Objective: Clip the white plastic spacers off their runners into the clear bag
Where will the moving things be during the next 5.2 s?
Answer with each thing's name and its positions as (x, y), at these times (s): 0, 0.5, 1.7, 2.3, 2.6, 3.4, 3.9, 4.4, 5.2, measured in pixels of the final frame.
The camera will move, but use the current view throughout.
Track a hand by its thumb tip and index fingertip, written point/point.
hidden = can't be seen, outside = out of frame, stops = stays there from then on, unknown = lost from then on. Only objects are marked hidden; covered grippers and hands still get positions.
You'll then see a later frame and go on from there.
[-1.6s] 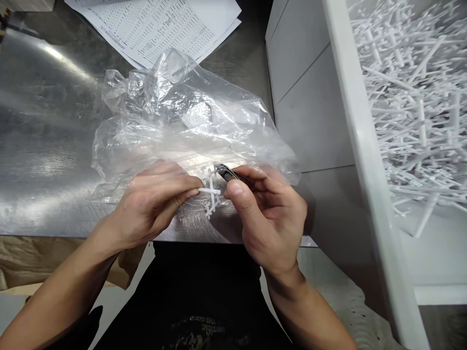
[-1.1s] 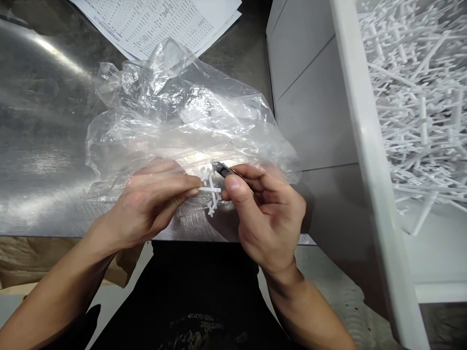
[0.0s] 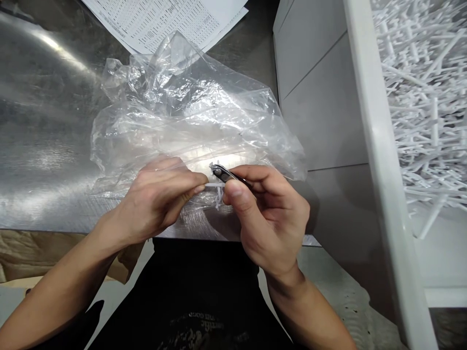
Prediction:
metal nail clippers: (225, 175) (237, 180) (225, 187) (225, 176) (242, 176) (216, 200) hidden hidden (200, 242)
white plastic runner: (217, 186) (208, 169) (207, 164) (209, 159) (216, 180) hidden (67, 240) hidden hidden
left hand: (202, 187)/(206, 196) (192, 174)/(194, 186) (190, 168)/(197, 176) (192, 161)/(196, 171) (192, 186)/(199, 185) outside (68, 244)/(69, 250) (164, 261)/(167, 251) (166, 269)/(172, 256)
right hand: (224, 181)/(227, 178) (239, 179)/(242, 180) (223, 192)/(230, 186) (226, 176)/(228, 177) (243, 174)/(243, 181) (217, 207)/(212, 195) unknown

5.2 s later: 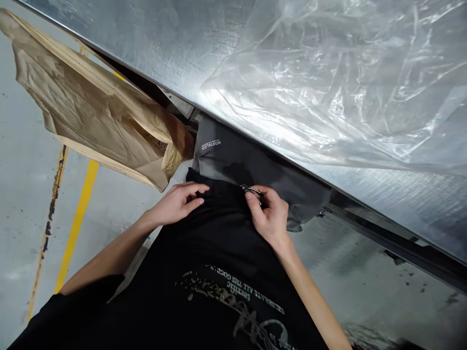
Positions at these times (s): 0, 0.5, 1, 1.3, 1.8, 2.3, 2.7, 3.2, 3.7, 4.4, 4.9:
metal nail clippers: (252, 192) (265, 183) (269, 198) (452, 329) hidden hidden hidden hidden hidden hidden hidden
clear plastic bag: (343, 87) (343, 87) (343, 87) (343, 87) (343, 87) outside hidden (310, 43) (280, 62) (325, 32) (334, 1)
left hand: (204, 200)/(210, 192) (213, 192)/(214, 192) (213, 187)/(207, 192) (313, 211)/(311, 204) unknown
right hand: (248, 192)/(248, 191) (261, 180)/(263, 178) (269, 197)/(263, 193) unknown

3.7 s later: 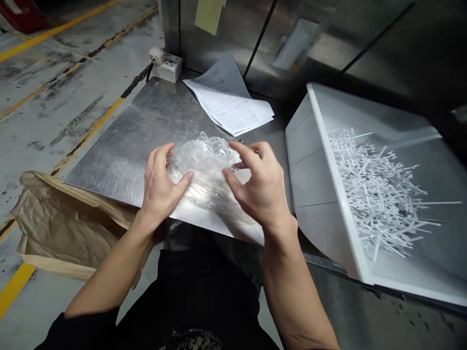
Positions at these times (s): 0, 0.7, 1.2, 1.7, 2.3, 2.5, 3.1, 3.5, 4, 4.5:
metal nail clippers: hidden (302, 91) (306, 137) (294, 125) (279, 111) (284, 117) (311, 146) (245, 182) (247, 179) (260, 148)
clear plastic bag: (208, 173) (225, 164) (225, 154) (231, 153) (215, 125) (219, 133) (224, 138) (231, 164) (236, 149) (235, 122)
left hand: (191, 171)/(176, 144) (212, 161)/(215, 121) (217, 105)/(207, 127) (217, 118)/(204, 130) (187, 107)/(177, 118) (190, 108)/(182, 117) (205, 113)/(202, 109) (223, 156)/(246, 124) (241, 136)/(263, 99) (232, 155)/(220, 159)
right hand: (225, 170)/(226, 144) (261, 93)/(278, 74) (279, 137)/(289, 124) (303, 161)/(290, 146) (264, 122)/(265, 98) (273, 133)/(278, 117) (263, 165)/(276, 134) (238, 199)/(233, 182) (237, 189)/(234, 182) (262, 160)/(249, 162)

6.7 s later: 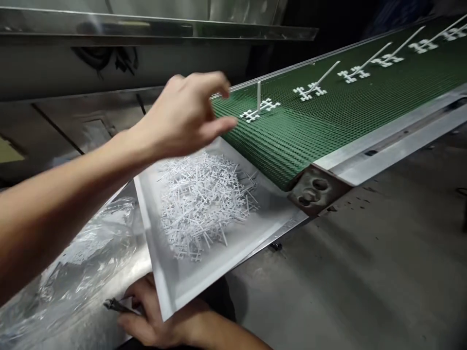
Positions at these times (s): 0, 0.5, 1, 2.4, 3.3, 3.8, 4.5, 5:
metal nail clippers: (119, 307) (107, 282) (96, 258) (97, 277) (97, 273) (100, 268) (97, 268) (96, 268)
white plastic runner: (259, 109) (93, 215) (64, 292) (90, 293) (95, 292) (103, 283) (103, 277) (105, 276)
left hand: (225, 124)/(220, 113) (78, 202)/(95, 202) (50, 296)/(56, 292) (73, 300)/(75, 295) (80, 301)/(81, 292) (84, 298)/(92, 288) (88, 285)/(96, 280) (89, 285)/(97, 280)

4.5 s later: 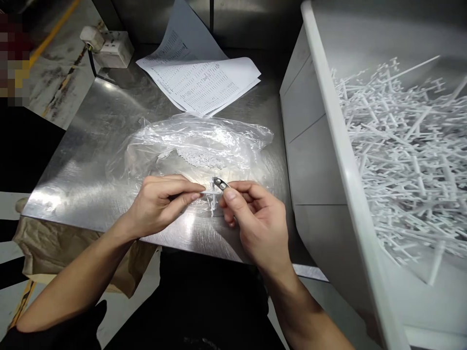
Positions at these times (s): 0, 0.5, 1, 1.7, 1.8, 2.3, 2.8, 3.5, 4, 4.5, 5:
white plastic runner: (212, 193) (214, 193) (214, 193) (206, 180) (204, 174) (203, 177) (204, 180) (205, 172) (204, 173) (203, 172) (210, 197)
left hand: (201, 193)/(210, 193) (202, 194)/(210, 193) (200, 192)/(212, 192) (197, 184)/(202, 181) (194, 180)/(197, 175) (193, 181)/(199, 177) (193, 181)/(198, 178) (194, 175)/(200, 171) (194, 175)/(199, 173) (190, 172)/(198, 171) (197, 190)/(204, 196)
right hand: (219, 187)/(222, 192) (220, 187)/(222, 190) (218, 191)/(223, 186) (226, 185)/(229, 188) (222, 191)/(226, 192) (217, 193)/(221, 193) (216, 192)/(219, 190) (211, 194)/(216, 193) (212, 193)/(217, 191) (221, 185)/(227, 186) (222, 187)/(227, 186)

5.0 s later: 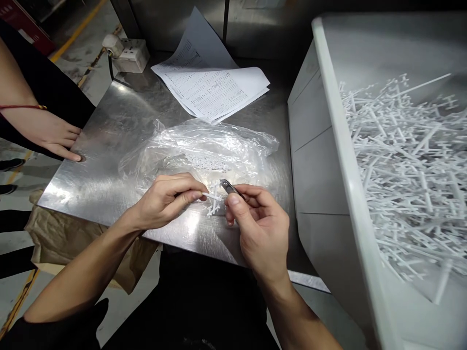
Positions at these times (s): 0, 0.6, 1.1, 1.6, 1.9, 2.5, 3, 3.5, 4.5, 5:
metal nail clippers: (229, 188) (231, 185) (228, 188) (225, 192) (222, 194) (225, 193) (225, 190) (224, 194) (217, 189) (218, 192)
white plastic runner: (215, 199) (219, 195) (215, 175) (211, 183) (207, 189) (215, 195) (216, 196) (208, 179) (201, 172) (203, 177)
left hand: (202, 192)/(208, 198) (202, 189)/(209, 194) (204, 181)/(208, 173) (213, 184)/(211, 182) (196, 189)/(204, 187) (200, 192)/(209, 192) (201, 194)/(212, 195) (192, 180)/(198, 183) (186, 174)/(194, 178) (188, 176)/(195, 181)

